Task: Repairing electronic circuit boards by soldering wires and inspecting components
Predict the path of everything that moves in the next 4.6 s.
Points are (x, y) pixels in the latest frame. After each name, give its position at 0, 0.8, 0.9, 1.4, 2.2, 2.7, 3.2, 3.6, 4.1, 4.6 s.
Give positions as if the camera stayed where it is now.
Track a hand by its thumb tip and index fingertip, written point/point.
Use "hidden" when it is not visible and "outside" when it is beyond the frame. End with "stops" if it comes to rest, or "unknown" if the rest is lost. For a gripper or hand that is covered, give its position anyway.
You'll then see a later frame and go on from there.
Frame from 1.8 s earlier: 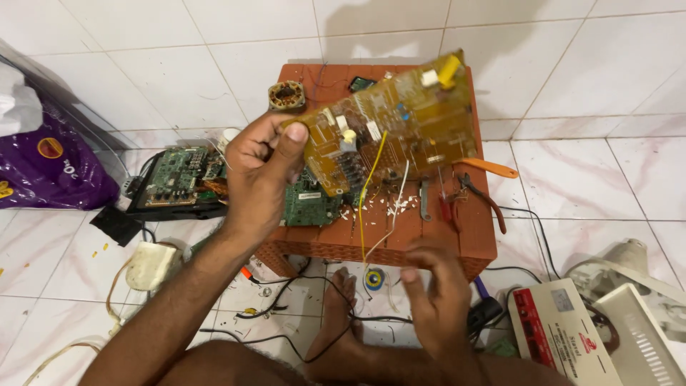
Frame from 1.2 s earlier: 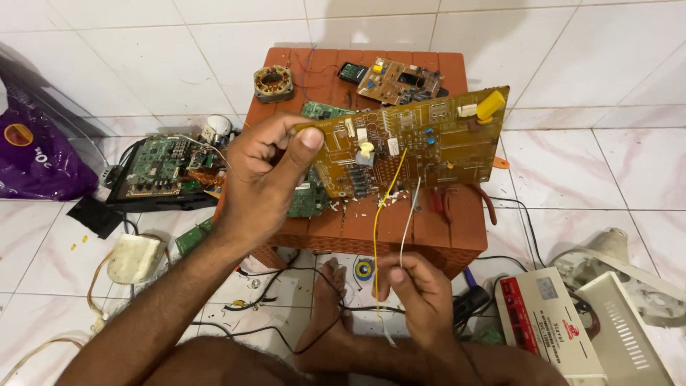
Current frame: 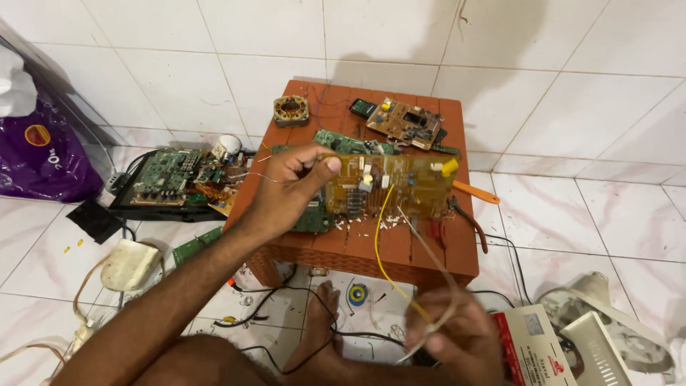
yellow-brown circuit board with attached wires: (388, 186) (412, 184) (411, 181) (409, 167) (391, 145) (391, 147) (382, 142) (388, 166) (408, 230) (405, 225)
thin silver solder wire: (255, 175) (264, 176) (266, 176) (272, 177) (251, 181) (251, 181) (246, 179) (251, 176) hidden hidden
left hand: (338, 163)/(341, 175) (354, 176)/(365, 166) (356, 175)/(367, 166) (351, 167)/(366, 146) (329, 151)/(340, 130) (331, 149)/(344, 129) (321, 144)/(335, 128) (325, 151)/(340, 148) (349, 186)/(362, 196) (353, 188)/(363, 194)
right hand: (430, 339)/(411, 330) (503, 268)/(502, 253) (502, 269)/(503, 254) (486, 269)/(479, 260) (460, 280)/(456, 267) (464, 280)/(461, 275) (475, 266)/(471, 258) (488, 261)/(485, 254) (434, 299)/(438, 269) (423, 282)/(413, 296)

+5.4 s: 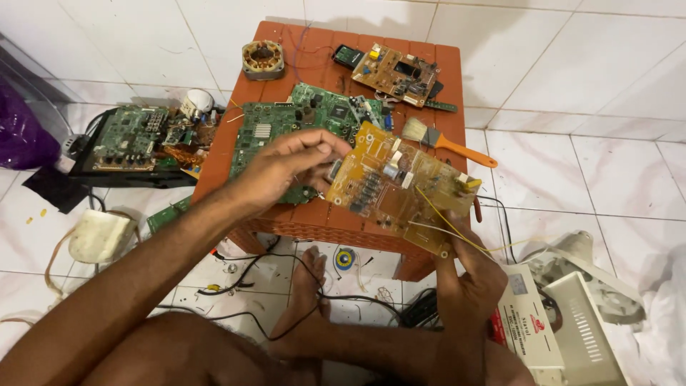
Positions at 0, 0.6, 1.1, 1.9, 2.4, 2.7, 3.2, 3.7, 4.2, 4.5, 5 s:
yellow-brown circuit board with attached wires: (402, 189) (397, 186) (393, 186) (393, 183) (384, 182) (382, 181) (375, 178) (370, 177) (370, 175) (375, 174) (378, 172)
thin silver solder wire: hidden hidden hidden (259, 176) (258, 176) (250, 178) (256, 191) (251, 191) (251, 186) (263, 184) (284, 180)
left hand: (328, 154)/(348, 154) (332, 164)/(351, 155) (331, 173)/(345, 167) (327, 183)/(344, 173) (313, 183)/(333, 171) (311, 187)/(326, 175) (311, 195)/(318, 185) (308, 192)/(311, 189) (310, 175)/(304, 185) (317, 169)/(307, 182) (325, 166)/(305, 176)
right hand: (441, 239)/(450, 217) (423, 235)/(440, 204) (415, 233)/(435, 198) (413, 225)/(435, 193) (405, 221)/(425, 189) (406, 216)/(423, 188) (399, 207)/(417, 181) (399, 207)/(412, 182) (401, 205)/(413, 181) (409, 208)/(418, 181) (412, 207)/(419, 180)

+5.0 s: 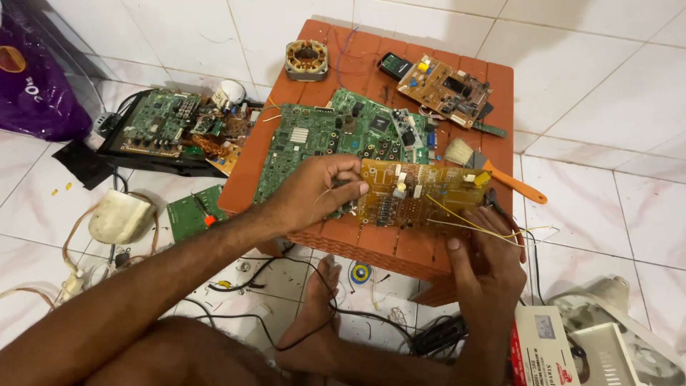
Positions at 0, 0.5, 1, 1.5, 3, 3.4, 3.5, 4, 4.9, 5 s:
yellow-brown circuit board with attached wires: (420, 196) (418, 202) (416, 203) (416, 200) (402, 203) stops
short red wire: (357, 58) (357, 58) (357, 58) (357, 58) hidden hidden hidden outside (368, 136) (379, 146)
thin silver solder wire: (322, 195) (319, 203) (317, 195) (321, 186) hidden hidden hidden hidden (205, 50) (226, 61)
left hand: (368, 185)/(344, 193) (369, 192)/(348, 198) (364, 190)/(356, 194) (371, 185)/(372, 181) (353, 75)/(360, 76) (366, 88)/(366, 91) (372, 80)/(372, 83) outside (377, 84)/(378, 98) (391, 110)/(391, 118)
right hand: (456, 240)/(468, 213) (456, 239)/(458, 216) (453, 238)/(459, 220) (446, 238)/(456, 224) (438, 228)/(440, 203) (437, 229)/(440, 207) (437, 229)/(440, 211) (438, 235)/(442, 212) (478, 243)/(517, 206) (470, 245)/(521, 204)

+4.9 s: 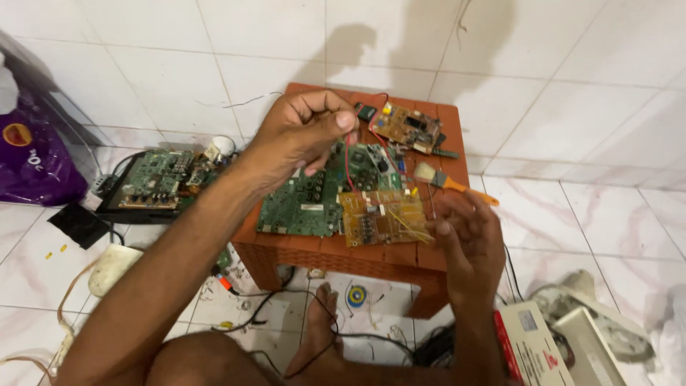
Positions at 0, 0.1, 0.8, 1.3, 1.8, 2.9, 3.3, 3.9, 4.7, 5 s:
short red wire: (352, 145) (359, 150) (401, 199) (405, 180) (391, 201) (438, 261) (432, 271) (430, 275) (424, 260) (419, 274)
thin silver solder wire: (244, 102) (257, 108) hidden hidden hidden (406, 253) (416, 261) (412, 272) hidden hidden
left hand: (353, 113)/(355, 123) (364, 128)/(365, 136) (414, 179)/(408, 187) (389, 162)/(379, 167) (378, 144)/(378, 170) (416, 246)/(416, 253) (435, 264)/(409, 270) (430, 270)/(405, 273) (434, 241)/(430, 247) (427, 236)/(415, 246)
right hand: (441, 225)/(465, 194) (437, 227)/(467, 192) (425, 258)/(423, 247) (460, 263)/(456, 272) (444, 274)/(436, 272) (451, 266)/(444, 263) (440, 274)/(448, 262) (440, 273)/(437, 281) (428, 264)/(420, 244) (414, 271)/(407, 260)

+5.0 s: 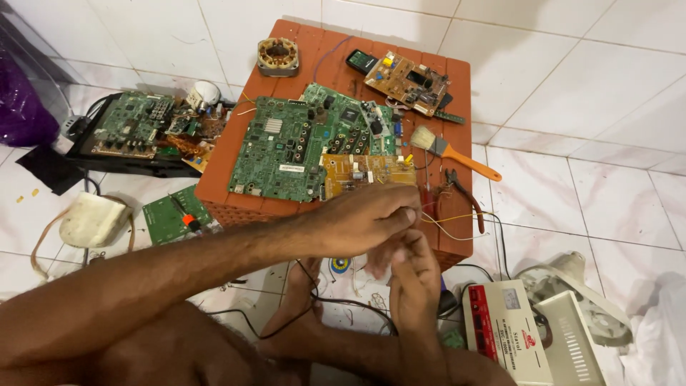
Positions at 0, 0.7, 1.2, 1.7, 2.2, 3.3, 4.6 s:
yellow-brown circuit board with attached wires: (369, 174) (369, 174) (369, 174) (373, 183) (373, 183) (387, 188) (402, 188)
short red wire: (403, 252) (387, 286) (388, 293) (400, 273) (400, 273) (404, 280) (434, 307)
left hand: (415, 214)/(400, 223) (383, 231)/(376, 231) (371, 187)/(369, 192) (353, 164)/(347, 150) (358, 169)/(353, 152) (364, 184)/(369, 167) (383, 180)/(385, 175)
right hand: (397, 250)/(391, 237) (385, 242)/(385, 244) (391, 245)/(389, 244) (413, 235)/(413, 238) (412, 233)/(412, 234) (411, 233)/(410, 236) (458, 272)/(465, 273)

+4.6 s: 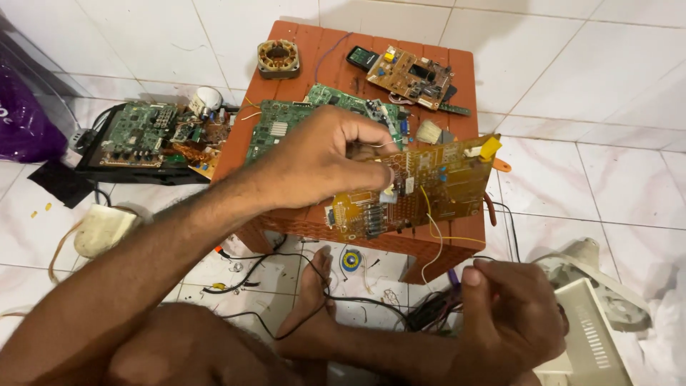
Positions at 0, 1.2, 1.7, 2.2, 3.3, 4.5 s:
yellow-brown circuit board with attached wires: (413, 188) (332, 224) (330, 228) (320, 227) (322, 211) (332, 202)
short red wire: (448, 303) (401, 293) (399, 299) (396, 298) (382, 298) (377, 294)
left hand: (391, 179)/(392, 173) (372, 204)/(330, 215) (368, 208)/(345, 219) (367, 208)/(331, 219) (369, 212)/(369, 213) (370, 216)/(389, 208)
right hand: (471, 267)/(478, 267) (425, 209)/(427, 216) (426, 212)/(427, 217) (423, 212)/(422, 219) (409, 207)/(409, 214) (411, 198)/(407, 204)

